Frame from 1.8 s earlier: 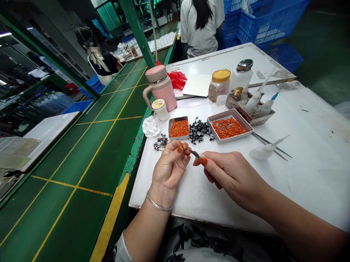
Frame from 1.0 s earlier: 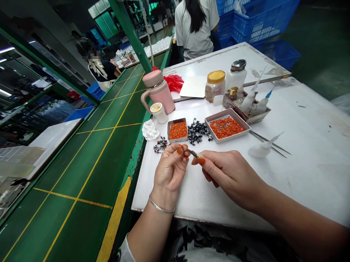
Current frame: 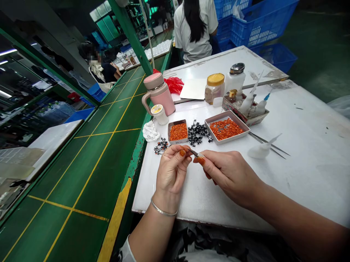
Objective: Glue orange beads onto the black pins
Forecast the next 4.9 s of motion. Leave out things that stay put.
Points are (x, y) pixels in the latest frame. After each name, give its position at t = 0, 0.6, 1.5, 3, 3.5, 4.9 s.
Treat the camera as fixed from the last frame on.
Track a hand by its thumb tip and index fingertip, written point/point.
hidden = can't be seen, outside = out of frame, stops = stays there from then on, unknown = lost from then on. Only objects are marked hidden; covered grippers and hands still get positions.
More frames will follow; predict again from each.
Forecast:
utility knife: (197, 155) (195, 160) (196, 159) (197, 159) (195, 158) (230, 196)
right hand: (199, 159)/(210, 173) (197, 164)/(206, 176) (199, 162)/(208, 174) (199, 165)/(195, 167) (201, 165)/(193, 153) (197, 170)/(196, 177)

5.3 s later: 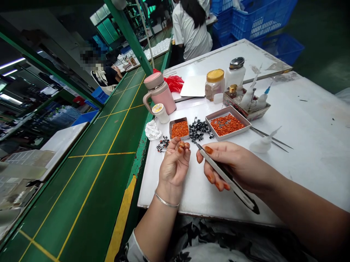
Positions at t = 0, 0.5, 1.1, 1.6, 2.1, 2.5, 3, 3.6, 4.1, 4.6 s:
utility knife: (227, 179) (200, 154) (200, 153) (217, 177) (232, 187) (219, 182) (228, 190) (228, 184) (222, 186) (232, 184)
small black pin with bead: (183, 148) (186, 149) (188, 149) (187, 149) (189, 151) (188, 150) (189, 151) stops
left hand: (183, 147)/(178, 139) (186, 148)/(181, 140) (188, 148)/(183, 141) stops
right hand: (203, 150)/(200, 162) (199, 157)/(206, 167) (201, 157)/(203, 159) (197, 160)/(203, 174) (200, 165)/(196, 174) (195, 161)/(198, 170) (198, 157)/(196, 171) (199, 152)/(200, 164) (196, 156)/(196, 167) (201, 158)/(197, 166)

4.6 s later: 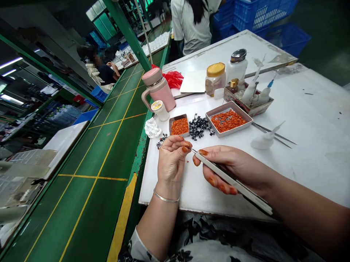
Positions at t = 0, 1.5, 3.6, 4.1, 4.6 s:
utility knife: (232, 181) (216, 146) hidden outside (302, 185)
small black pin with bead: (190, 148) (199, 150) hidden hidden hidden
left hand: (189, 146)/(180, 140) (199, 147)/(195, 141) (198, 167)/(205, 162) (171, 157)/(171, 155) unknown
right hand: (200, 155)/(196, 163) (203, 148)/(207, 155) unknown

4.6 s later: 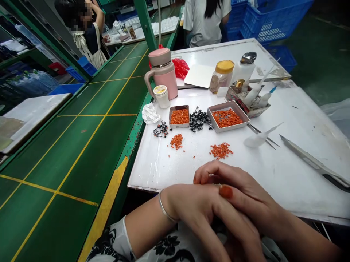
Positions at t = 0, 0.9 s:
right hand: (218, 190)/(207, 191) (219, 181)/(212, 182)

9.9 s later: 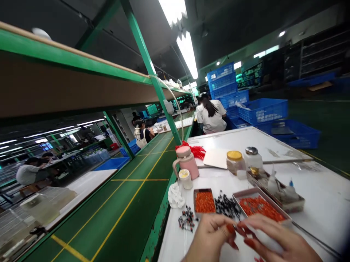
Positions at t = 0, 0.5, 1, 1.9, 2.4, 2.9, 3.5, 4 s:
white glue squeeze bottle: (268, 241) (262, 231) (261, 232) (261, 209) (265, 213) (286, 219) stops
small black pin: (236, 228) (235, 221) (238, 223) (223, 214) (220, 210) (226, 215) (230, 218) (230, 217)
left hand: (234, 219)/(244, 229) (237, 224)/(244, 233) (238, 225)/(242, 239) (224, 213)/(229, 224) (219, 209)/(227, 217) (226, 215)/(231, 227) (229, 218)/(235, 231) (228, 218)/(235, 231)
right hand: (245, 234)/(239, 222) (244, 229)/(238, 216) (243, 227)/(237, 215) (256, 210)/(247, 195) (258, 210)/(261, 202) (281, 220)/(276, 208) (281, 222)/(274, 211) (279, 222)/(274, 211)

